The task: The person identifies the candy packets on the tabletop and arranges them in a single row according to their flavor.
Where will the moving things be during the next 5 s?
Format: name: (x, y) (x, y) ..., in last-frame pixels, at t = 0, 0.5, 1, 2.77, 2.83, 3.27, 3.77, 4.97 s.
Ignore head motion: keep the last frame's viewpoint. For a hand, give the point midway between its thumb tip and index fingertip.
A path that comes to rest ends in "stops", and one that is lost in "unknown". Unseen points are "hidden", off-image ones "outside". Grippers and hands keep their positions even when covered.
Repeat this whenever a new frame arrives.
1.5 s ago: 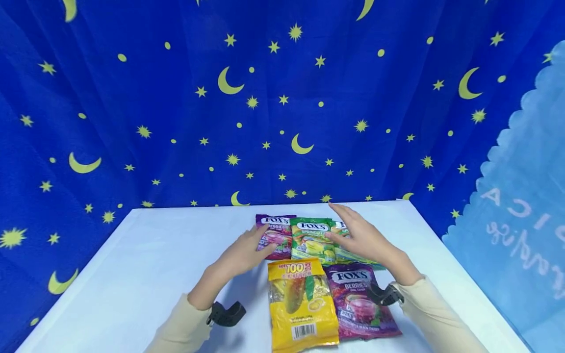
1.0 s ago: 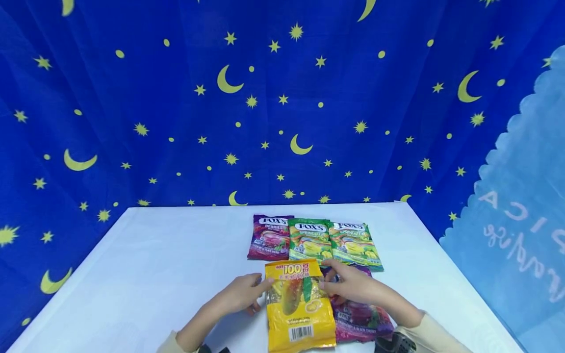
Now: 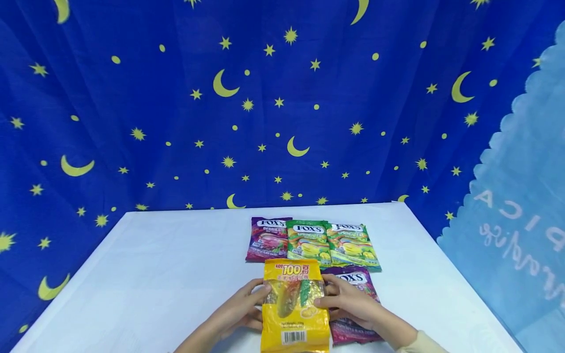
yellow gummy candy packet: (294, 305) (284, 303) (259, 289) (178, 256) (177, 256) (178, 261) stops
left hand: (266, 285) (257, 278) (231, 265) (147, 244) (146, 243) (146, 247) (145, 250) (231, 226)
right hand: (316, 287) (309, 286) (285, 273) (200, 249) (200, 249) (200, 253) (200, 252) (253, 233)

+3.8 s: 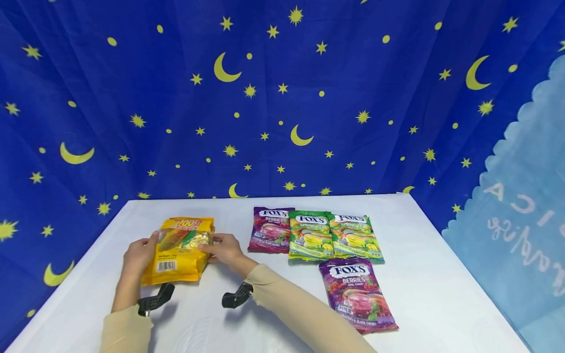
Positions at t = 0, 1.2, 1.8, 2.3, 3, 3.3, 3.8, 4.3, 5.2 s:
purple Fox's berries candy packet: (270, 229) (270, 229) (270, 231) (271, 232) (270, 234) (276, 235) (282, 236) stops
left hand: (147, 238) (233, 216) (252, 220) (249, 223) (251, 228) (256, 231) (262, 231) (263, 233) (262, 237)
right hand: (202, 242) (255, 224) (278, 232) (284, 226) (285, 225) (291, 228) (299, 228) stops

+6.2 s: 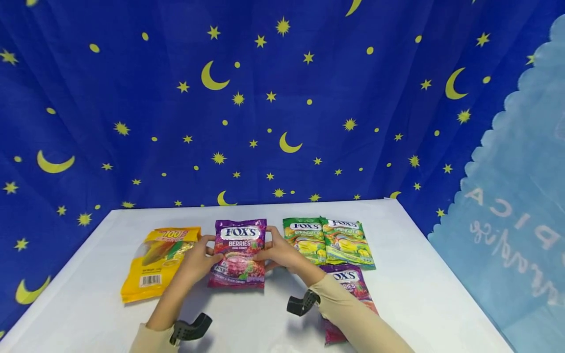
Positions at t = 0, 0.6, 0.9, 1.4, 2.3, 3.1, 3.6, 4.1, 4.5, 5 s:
purple Fox's berries candy packet: (238, 254) (224, 256) (221, 259) (220, 261) (223, 261) (214, 261) stops
purple Fox's berries candy packet: (348, 298) (348, 298) (348, 298) (348, 298) (348, 298) (348, 298) (341, 303) (340, 304) (334, 306) (313, 306)
left hand: (217, 248) (200, 252) (197, 256) (196, 256) (216, 247) (298, 289) (320, 298) (318, 294) (313, 294) (296, 293)
right hand: (255, 242) (238, 247) (234, 251) (231, 258) (241, 258) (337, 263) (365, 286) (362, 297) (357, 301) (334, 295)

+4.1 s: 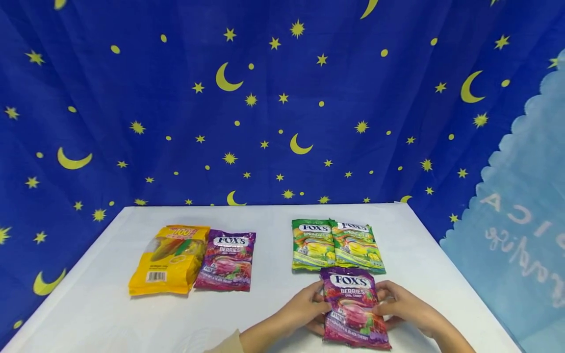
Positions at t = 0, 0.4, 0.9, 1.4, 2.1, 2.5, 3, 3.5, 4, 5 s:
purple Fox's berries candy packet: (353, 307) (347, 309) (326, 308) (306, 275) (294, 255) (294, 256) (288, 258) (272, 255) (271, 258) (272, 260)
left hand: (327, 296) (323, 296) (305, 295) (287, 260) (272, 245) (272, 246) (268, 250) (254, 249) (251, 252) (253, 254)
right hand: (372, 301) (366, 305) (343, 299) (323, 266) (311, 245) (310, 245) (304, 249) (287, 245) (285, 252) (285, 250)

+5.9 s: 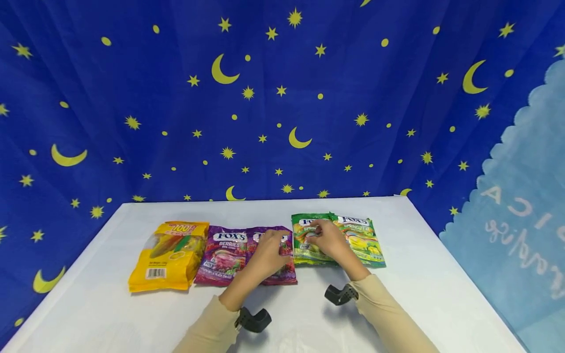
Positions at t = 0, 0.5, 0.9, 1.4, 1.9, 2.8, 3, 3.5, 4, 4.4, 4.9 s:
green Fox's spring tea candy packet: (314, 239) (315, 239) (315, 239) (317, 240) (317, 242) (302, 253) (301, 252) (302, 254) stops
left hand: (288, 245) (294, 235) (292, 235) (300, 238) (300, 236) (283, 242) (282, 240) (282, 241) (283, 241) (282, 240) (284, 245)
right hand: (307, 234) (322, 230) (330, 238) (329, 237) (333, 232) (321, 238) (321, 239) (322, 239) stops

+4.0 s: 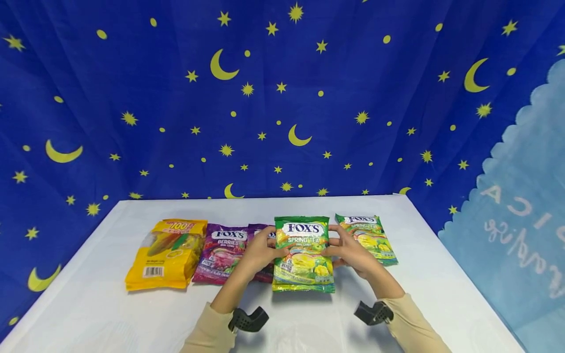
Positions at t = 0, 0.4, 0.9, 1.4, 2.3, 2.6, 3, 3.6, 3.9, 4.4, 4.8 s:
green Fox's spring tea candy packet: (303, 254) (305, 254) (307, 254) (309, 254) (315, 254) (315, 254) (316, 255) (310, 257) stops
left hand: (282, 240) (281, 239) (284, 243) (285, 243) (290, 247) (289, 247) (289, 244) (332, 242) (339, 235) (345, 236) (344, 238)
right hand: (322, 239) (324, 237) (325, 236) (328, 238) (328, 247) (328, 248) (328, 248) (360, 237) (379, 232) (383, 234) (381, 237)

